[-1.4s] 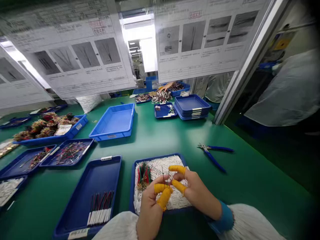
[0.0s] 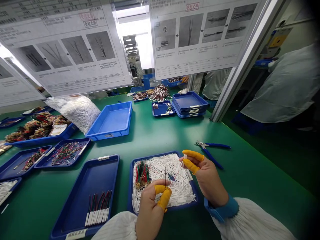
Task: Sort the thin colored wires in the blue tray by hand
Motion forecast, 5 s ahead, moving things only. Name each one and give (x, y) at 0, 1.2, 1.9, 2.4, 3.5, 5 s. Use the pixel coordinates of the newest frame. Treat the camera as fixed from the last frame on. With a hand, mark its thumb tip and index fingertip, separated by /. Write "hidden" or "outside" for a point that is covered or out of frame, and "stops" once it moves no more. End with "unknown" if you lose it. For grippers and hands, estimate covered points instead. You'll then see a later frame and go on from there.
thin colored wire bundle: (169, 183) (173, 188) (174, 187) (175, 187) (165, 182) (172, 187)
small white tube sleeves: (185, 157) (184, 159) (180, 166) (183, 161) (184, 160) (180, 168)
left hand: (167, 192)/(172, 188) (171, 198)/(176, 197) (171, 198)/(176, 203) (172, 201)/(177, 205) (166, 193)/(170, 192) (172, 196)/(175, 197)
right hand: (183, 159)/(184, 153) (182, 163)/(183, 156) (178, 168)/(178, 161) (181, 164)/(183, 158) (183, 161)/(184, 155) (183, 163)/(181, 160)

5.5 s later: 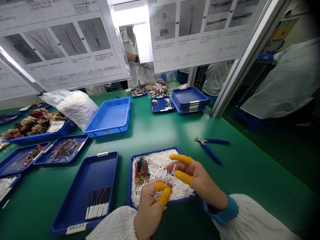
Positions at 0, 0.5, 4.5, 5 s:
thin colored wire bundle: (169, 183) (168, 182) (172, 186) (114, 200)
right hand: (175, 172)/(171, 160) (169, 181)/(168, 185) (174, 180)/(178, 189) unknown

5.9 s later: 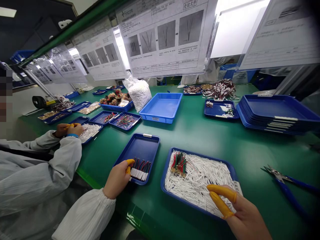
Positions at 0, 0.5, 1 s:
left hand: (128, 167)/(134, 161) (130, 166)/(132, 161) (196, 187)/(193, 187)
right hand: (228, 209)/(208, 189) (214, 186)/(205, 178) (211, 187)/(194, 178)

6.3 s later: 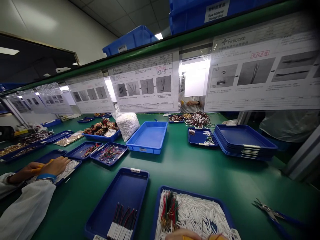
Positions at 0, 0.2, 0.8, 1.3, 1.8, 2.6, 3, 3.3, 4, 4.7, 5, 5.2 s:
thin colored wire bundle: hidden hidden outside (202, 238) outside outside outside outside outside outside stops
small white tube sleeves: hidden hidden hidden (218, 233) (227, 228) (229, 228) (228, 228) (228, 227) (226, 230) (226, 234) stops

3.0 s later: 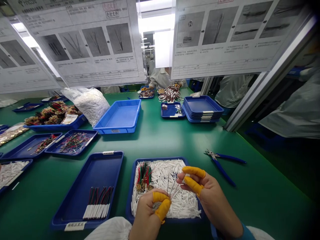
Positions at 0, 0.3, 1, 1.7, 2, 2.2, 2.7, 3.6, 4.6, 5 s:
thin colored wire bundle: (170, 192) (172, 196) (175, 200) (171, 198) (171, 198) (171, 198) (171, 198) (171, 196) (173, 197) (172, 199)
small white tube sleeves: (186, 177) (186, 176) (184, 179) (184, 182) (184, 182) (184, 182) (183, 182) (175, 189) hidden hidden
left hand: (170, 202)/(173, 204) (171, 207)/(175, 210) (173, 211)/(176, 218) (171, 206)/(173, 213) (171, 207)/(173, 213) (171, 206)/(173, 212) (171, 207)/(172, 212) (170, 205)/(173, 206) (175, 208)/(177, 208) (175, 211)/(176, 216)
right hand: (184, 175)/(183, 171) (186, 175)/(185, 171) (184, 178)/(183, 173) (185, 176)/(182, 172) (186, 175)/(181, 172) (186, 175)/(182, 172) (184, 176)/(180, 173) (178, 189)/(174, 175) (169, 203)/(172, 206) (171, 197)/(171, 198)

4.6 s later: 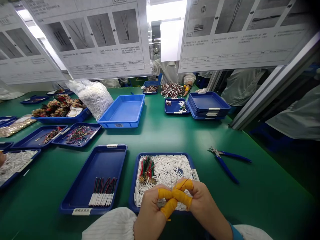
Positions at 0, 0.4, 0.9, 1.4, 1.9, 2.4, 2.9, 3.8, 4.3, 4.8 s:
thin colored wire bundle: (176, 190) (175, 192) (173, 190) (175, 191) (180, 195) (177, 198) (178, 193) (176, 195) (138, 210) (83, 205)
left hand: (177, 200)/(180, 201) (178, 203)/(179, 208) (176, 202)/(174, 208) (174, 200)/(177, 207) (179, 205)/(181, 213) (181, 207)/(179, 215) (176, 204)/(174, 212) (173, 204)/(171, 202) (148, 204)/(151, 204) (77, 212)/(82, 212)
right hand: (172, 195)/(175, 199) (174, 190)/(173, 190) (175, 189)/(175, 190) (175, 193)/(172, 196) (179, 196)/(177, 198) (181, 198)/(179, 204) (180, 191)/(181, 197) (181, 192)/(178, 196) (184, 192)/(177, 188) (186, 205)/(172, 193)

